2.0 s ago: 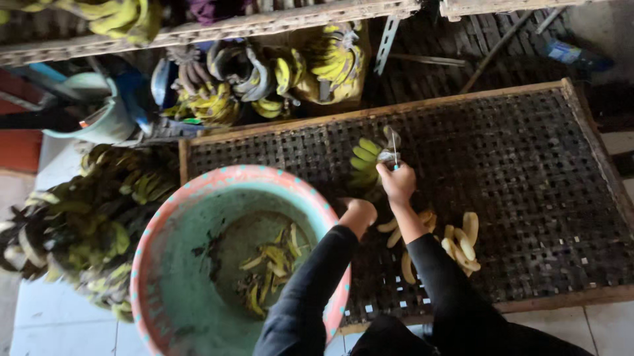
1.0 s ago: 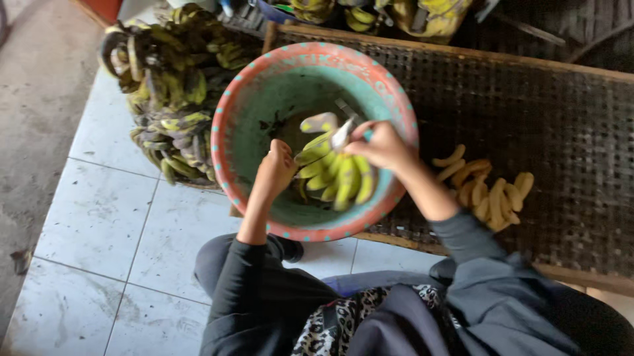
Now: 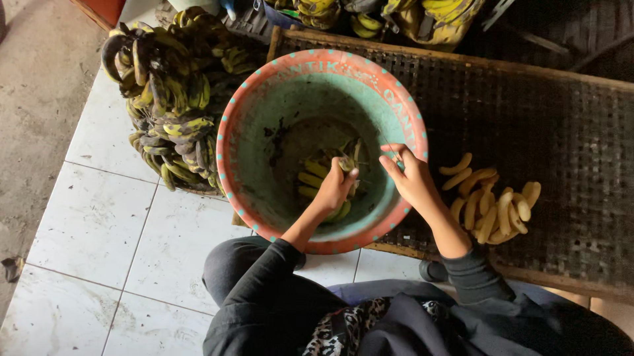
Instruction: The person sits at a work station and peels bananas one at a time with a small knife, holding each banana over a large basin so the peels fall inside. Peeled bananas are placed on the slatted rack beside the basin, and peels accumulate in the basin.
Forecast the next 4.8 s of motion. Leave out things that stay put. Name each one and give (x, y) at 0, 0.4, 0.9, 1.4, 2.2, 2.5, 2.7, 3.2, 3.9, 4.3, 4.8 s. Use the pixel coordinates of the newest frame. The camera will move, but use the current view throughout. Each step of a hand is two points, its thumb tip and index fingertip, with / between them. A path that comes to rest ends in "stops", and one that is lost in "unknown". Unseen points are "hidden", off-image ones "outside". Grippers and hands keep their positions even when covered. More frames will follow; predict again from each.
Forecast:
small knife with turquoise handle: (394, 161) (382, 171) (401, 164) (394, 144) (366, 162) (364, 171) (364, 172) (374, 166) (368, 145) (359, 144) (499, 186)
small banana: (347, 170) (355, 174) (352, 183) (352, 160) (324, 150) (331, 149) (330, 149) (340, 167) (320, 148) (343, 146) hidden
left hand: (358, 171)/(347, 166) (364, 172)/(353, 175) (343, 160)/(353, 178) (363, 170)/(351, 145) (311, 136)/(321, 132) (313, 140)/(327, 138) (316, 145)/(328, 138) (324, 152)/(342, 141) (309, 143)/(311, 124) (339, 150)/(341, 137) (341, 216)/(342, 193)
right hand: (383, 160)/(386, 150) (372, 179)/(381, 151) (380, 166)/(381, 157) (365, 149)/(362, 146) (344, 170)/(349, 150) (350, 158)/(352, 153) (351, 159)/(352, 154) (359, 166)/(360, 168) (361, 123)/(360, 129) (343, 159)/(350, 152) (478, 179)/(488, 177)

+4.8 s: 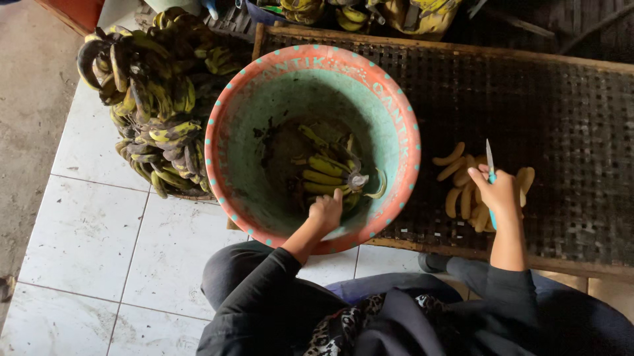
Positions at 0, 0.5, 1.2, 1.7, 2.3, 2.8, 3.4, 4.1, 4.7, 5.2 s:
small knife with turquoise handle: (491, 174) (439, 161) (395, 162) (379, 166) (365, 132) (328, 160) (371, 95) (342, 162) (369, 123) (351, 146)
small banana: hidden (360, 168) (368, 169) (349, 177) (279, 144) (295, 136) (312, 153) (307, 142) (315, 150) (319, 146)
left hand: (337, 213)/(336, 190) (373, 174)/(366, 159) (354, 179)/(366, 155) (342, 190)/(351, 161) (288, 153)/(283, 122) (294, 139)/(306, 130) (308, 151)/(323, 145) (307, 144)/(313, 132) (314, 154)/(319, 140) (314, 144)/(324, 141)
right hand: (470, 167)/(480, 166) (423, 155)/(419, 151) (400, 172)/(394, 146) (385, 162)/(374, 164) (361, 105)/(349, 121) (327, 164)/(318, 141) (361, 98)/(358, 81) (327, 152)/(328, 144) (351, 124)/(351, 117) (336, 141)/(332, 143)

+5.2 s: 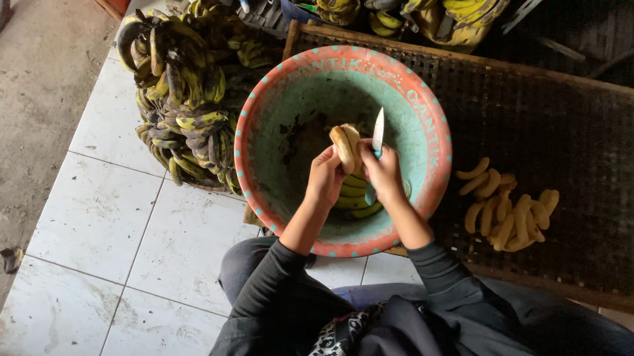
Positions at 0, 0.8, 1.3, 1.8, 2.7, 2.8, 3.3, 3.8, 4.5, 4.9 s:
small knife with turquoise handle: (376, 151) (380, 137) (523, 187) (498, 182) (409, 169) (403, 168) (379, 174) (377, 140) (383, 166) (373, 158)
small banana: (346, 148) (334, 150) (502, 178) (487, 190) (452, 219) stops
small banana: hidden hidden hidden (350, 183) (383, 161) (380, 162) (347, 177) (325, 153) (310, 151) (356, 152)
left hand: (339, 146)/(349, 144) (337, 143)/(336, 133) (338, 204)/(334, 189) (361, 195)/(354, 182) (381, 169)/(381, 148) (373, 169)/(378, 149) (340, 175)/(351, 166) (321, 149)/(320, 131) (291, 138)/(304, 131) (344, 147)/(346, 143)
right hand: (362, 145)/(357, 147) (361, 146)/(364, 132) (496, 179)/(504, 179) (481, 172)/(485, 169) (408, 170)/(406, 148) (404, 169)/(401, 150) (379, 156)/(371, 165) (357, 146)/(361, 131) (383, 136)/(382, 140) (350, 157)/(357, 144)

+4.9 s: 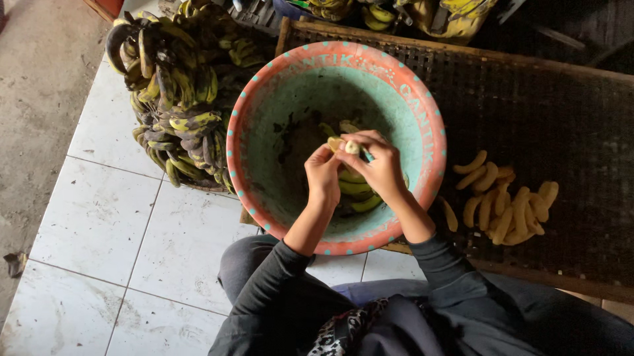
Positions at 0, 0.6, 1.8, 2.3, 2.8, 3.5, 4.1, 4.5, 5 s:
small knife with turquoise handle: (367, 153) (534, 184) (375, 157) (381, 120) (370, 146) (382, 150) (350, 142) (355, 147) (366, 136)
small banana: (350, 148) (517, 198) (465, 217) stops
small banana: hidden hidden (358, 157) (301, 146) (333, 148) (305, 129) (324, 134) (321, 138) (321, 131)
left hand: (339, 144)/(341, 139) (346, 163)/(325, 145) (366, 171)/(371, 147) (299, 148)/(285, 129) (331, 151)/(331, 137) (304, 136)/(285, 122) (330, 139)/(319, 119) (336, 139)/(327, 126) (326, 138)/(322, 129)
right hand: (344, 153)/(351, 140) (507, 183)/(526, 188) (378, 163)/(385, 148) (379, 117)/(380, 126) (344, 137)/(341, 134) (384, 125)/(380, 123) (342, 134)/(344, 128) (346, 131)/(347, 131) (342, 138)/(346, 124)

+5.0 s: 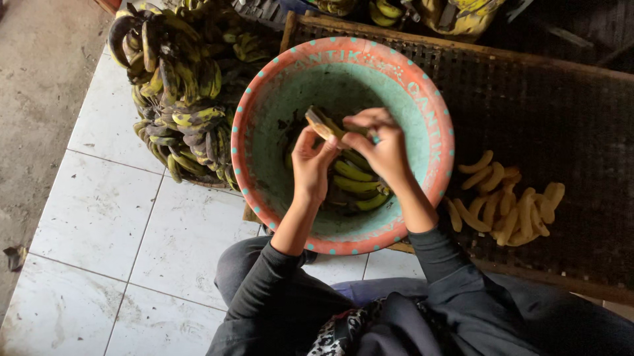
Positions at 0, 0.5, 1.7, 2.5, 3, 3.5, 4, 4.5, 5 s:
small knife with turquoise handle: (372, 134) (354, 147) (401, 129) (533, 191) (430, 168) (391, 166) (392, 125) (356, 151) (366, 150)
small banana: (326, 129) (328, 139) (306, 129) (514, 196) hidden hidden hidden hidden hidden
small banana: hidden hidden hidden (354, 160) (386, 147) (378, 159) (308, 174) (317, 144) (334, 141)
left hand: (331, 136)/(327, 126) (335, 136)/(330, 127) (304, 126)/(296, 109) (355, 166)/(354, 148) (389, 158)/(392, 133) (373, 171)/(382, 145) (305, 175)/(292, 163) (311, 145)/(315, 128) (317, 140)/(320, 137)
right hand: (348, 136)/(351, 121) (347, 136)/(349, 134) (379, 114)/(372, 110) (509, 194)/(528, 187) (429, 170)/(440, 144) (389, 169)/(397, 151) (392, 112)/(390, 124) (334, 149)/(338, 140) (354, 137)/(355, 138)

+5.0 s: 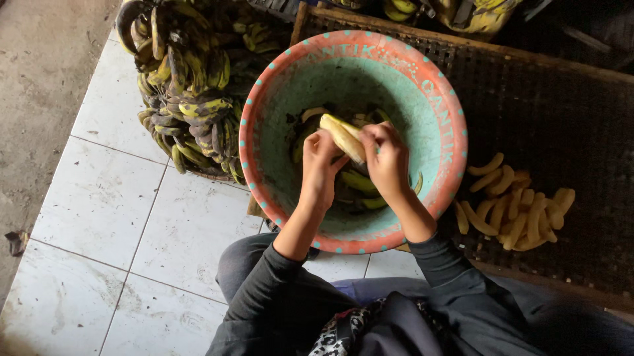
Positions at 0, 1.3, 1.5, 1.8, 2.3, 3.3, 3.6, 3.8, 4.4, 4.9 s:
small knife with turquoise handle: (376, 147) (550, 184) (561, 199) (482, 163) (415, 169) (372, 139) (371, 148) (373, 154) (374, 146) (551, 185)
small banana: (343, 137) (531, 180) (539, 205) hidden hidden hidden hidden hidden hidden hidden
small banana: hidden hidden hidden (392, 184) (398, 164) (335, 157) (340, 157) (330, 153) (361, 138) (524, 174)
left hand: (326, 136)/(328, 132) (341, 183)/(343, 176) (365, 184)/(363, 169) (400, 189)/(403, 176) (397, 176)/(402, 152) (327, 143)/(329, 129) (325, 142)/(334, 134) (311, 139)/(321, 138) (332, 133)/(332, 126) (343, 153)/(325, 132)
right hand: (364, 133)/(365, 135) (520, 185)/(542, 188) (530, 199)/(557, 199) (474, 172)/(487, 155) (415, 174)/(418, 155) (346, 143)/(350, 129) (350, 133)/(349, 133) (362, 141)/(358, 145) (349, 142)/(354, 130) (528, 164)/(534, 173)

